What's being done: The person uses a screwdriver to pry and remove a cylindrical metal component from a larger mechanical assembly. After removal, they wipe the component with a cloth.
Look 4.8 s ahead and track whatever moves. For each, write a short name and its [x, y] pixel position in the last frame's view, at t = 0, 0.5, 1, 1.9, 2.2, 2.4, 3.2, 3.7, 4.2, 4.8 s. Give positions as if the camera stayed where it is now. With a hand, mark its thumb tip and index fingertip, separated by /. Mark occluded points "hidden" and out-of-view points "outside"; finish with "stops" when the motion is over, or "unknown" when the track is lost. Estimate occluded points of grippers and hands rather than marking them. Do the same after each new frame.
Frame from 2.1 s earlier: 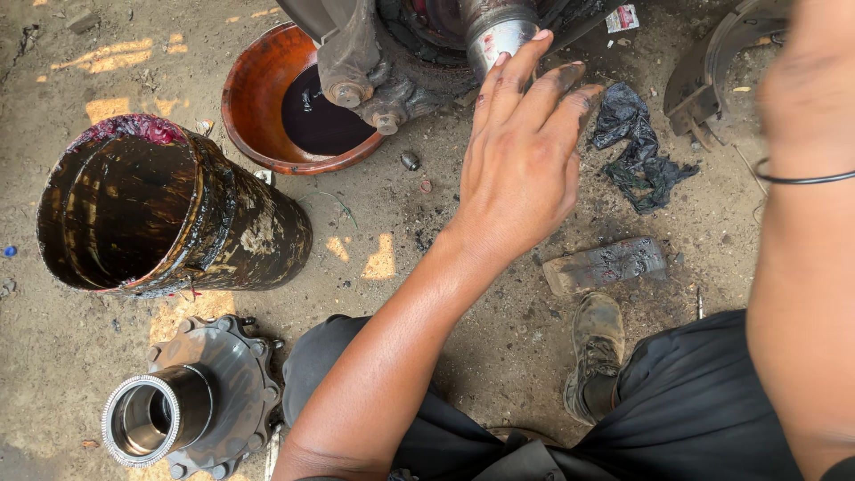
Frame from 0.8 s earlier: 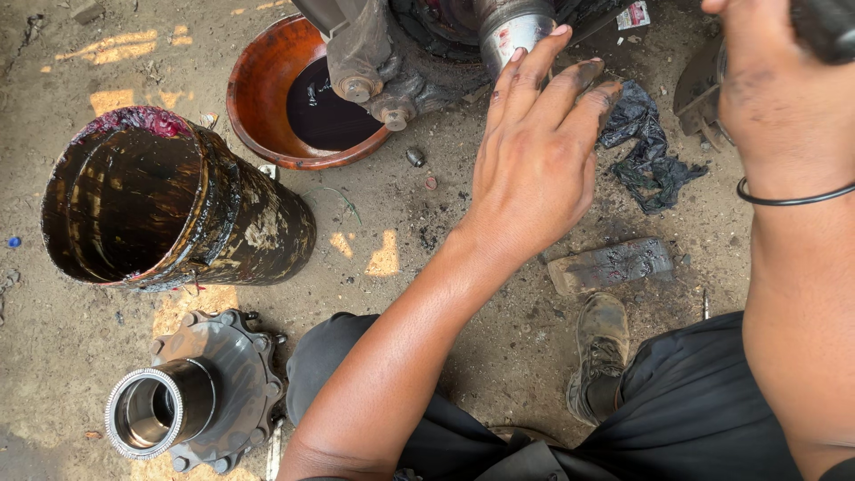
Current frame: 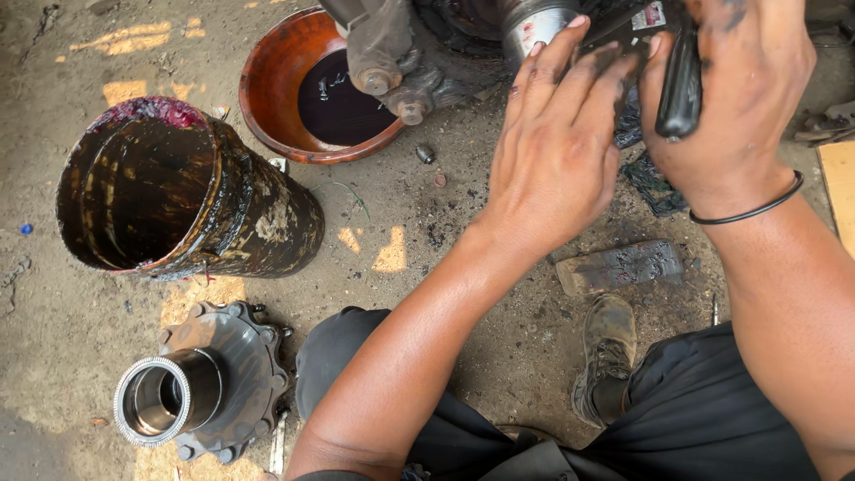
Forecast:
black-handled screwdriver: [683, 64] [655, 78] [682, 60] [793, 22] hidden hidden hidden hidden hidden hidden
left hand: [591, 134]/[625, 48] [595, 134]/[630, 28] [590, 137]/[629, 30] [586, 138]/[629, 36] [580, 134]/[619, 36] [578, 133]/[619, 38] [581, 132]/[627, 42] [579, 141]/[626, 54] stops
right hand: [680, 56]/[685, 12] [655, 79]/[651, 55] [671, 72]/[678, 52] outside/[823, 32] outside/[843, 48] outside/[854, 37] outside outside outside outside

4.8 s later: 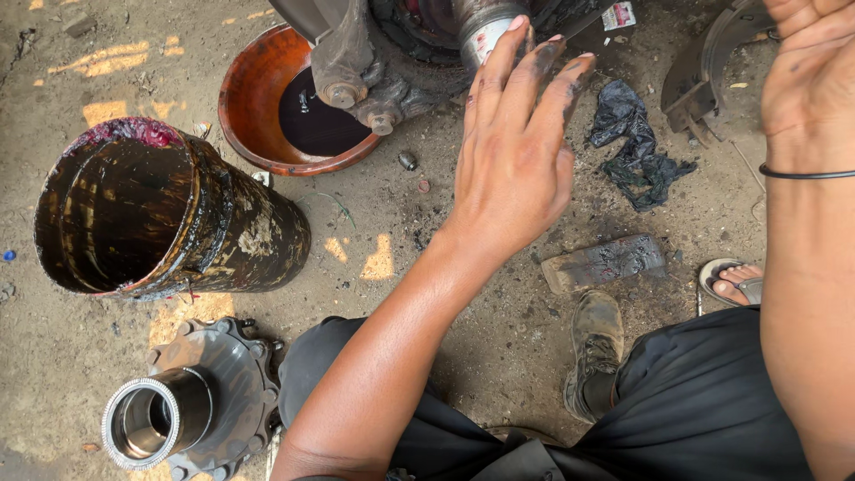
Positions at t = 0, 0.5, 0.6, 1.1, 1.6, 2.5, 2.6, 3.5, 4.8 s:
right hand: outside/[825, 19] outside/[805, 18] outside/[813, 13] outside outside/[787, 2] outside/[787, 5] outside/[776, 12] outside/[788, 14] outside/[795, 20]

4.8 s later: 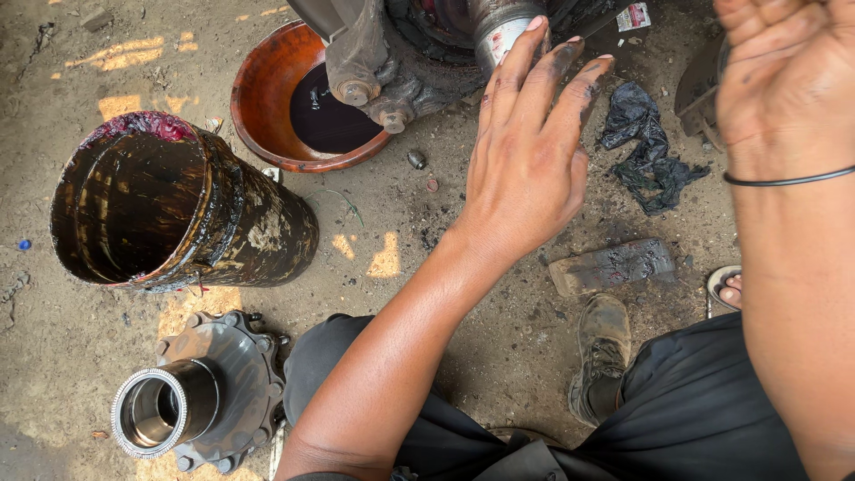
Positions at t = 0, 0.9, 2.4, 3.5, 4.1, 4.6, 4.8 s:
right hand: outside/[814, 30] outside outside/[805, 3] [724, 28]/[710, 26] [841, 13]/[780, 33] outside/[814, 25] outside/[792, 40]

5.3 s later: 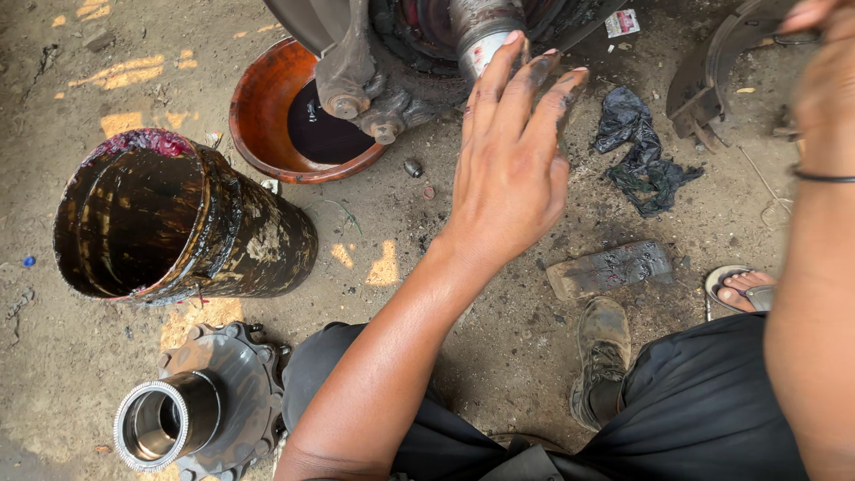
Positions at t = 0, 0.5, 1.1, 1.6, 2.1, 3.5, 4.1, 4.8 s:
right hand: outside/[814, 26] outside/[815, 23] outside/[799, 31] outside/[789, 30] [829, 1]/[779, 30] [799, 3]/[764, 40] [790, 1]/[755, 34] outside/[771, 25]

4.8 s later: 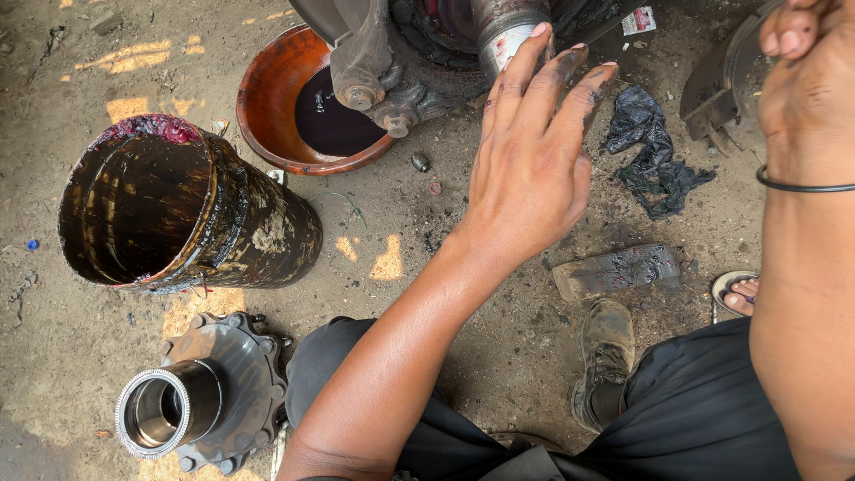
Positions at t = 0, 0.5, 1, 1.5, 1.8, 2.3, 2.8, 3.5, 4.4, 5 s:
black-handled screwdriver: hidden hidden hidden hidden hidden hidden [775, 7] hidden [824, 19] [682, 31]
right hand: outside/[791, 29] [806, 1]/[774, 32] outside/[763, 20] outside/[765, 14] outside/[732, 29] outside/[720, 35] outside/[732, 29] outside/[731, 40] [772, 16]/[747, 41] [695, 54]/[684, 59]

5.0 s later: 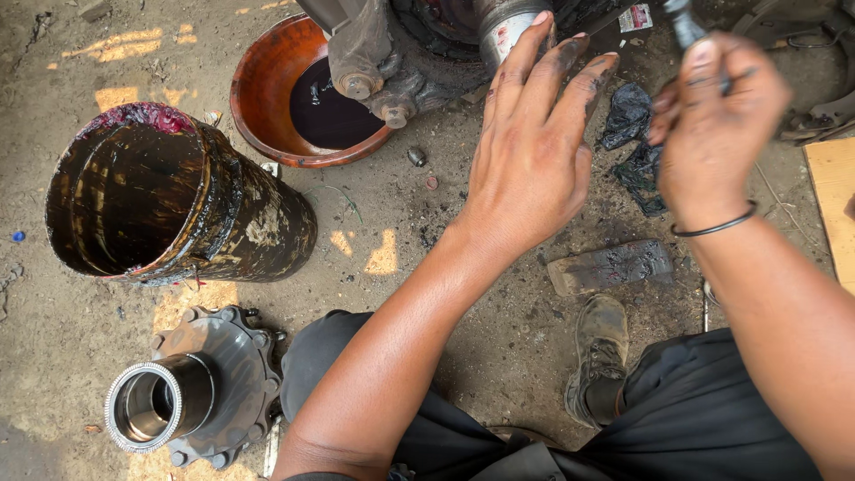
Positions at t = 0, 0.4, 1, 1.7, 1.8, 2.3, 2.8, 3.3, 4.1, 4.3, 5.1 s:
black-handled screwdriver: [684, 24] [634, 22] [636, 29] [626, 70] [625, 71] [613, 80] [630, 108] [637, 87] [641, 83] [642, 89] [614, 118]
left hand: [562, 140]/[605, 54] [567, 143]/[605, 60] [560, 147]/[600, 58] [572, 138]/[599, 58] [572, 142]/[601, 61] [563, 146]/[597, 68] [581, 139]/[589, 66] [551, 154]/[518, 80] [491, 176]/[476, 115] [508, 183]/[471, 107] [505, 186]/[465, 97]
right hand: [697, 47]/[685, 53] [643, 54]/[623, 90] [641, 57]/[632, 86] [627, 85]/[617, 102] [626, 89]/[615, 103] [597, 110]/[585, 122] [622, 121]/[602, 138] [636, 92]/[618, 123] [649, 78]/[651, 106] [651, 88]/[650, 114] [602, 117]/[590, 146]

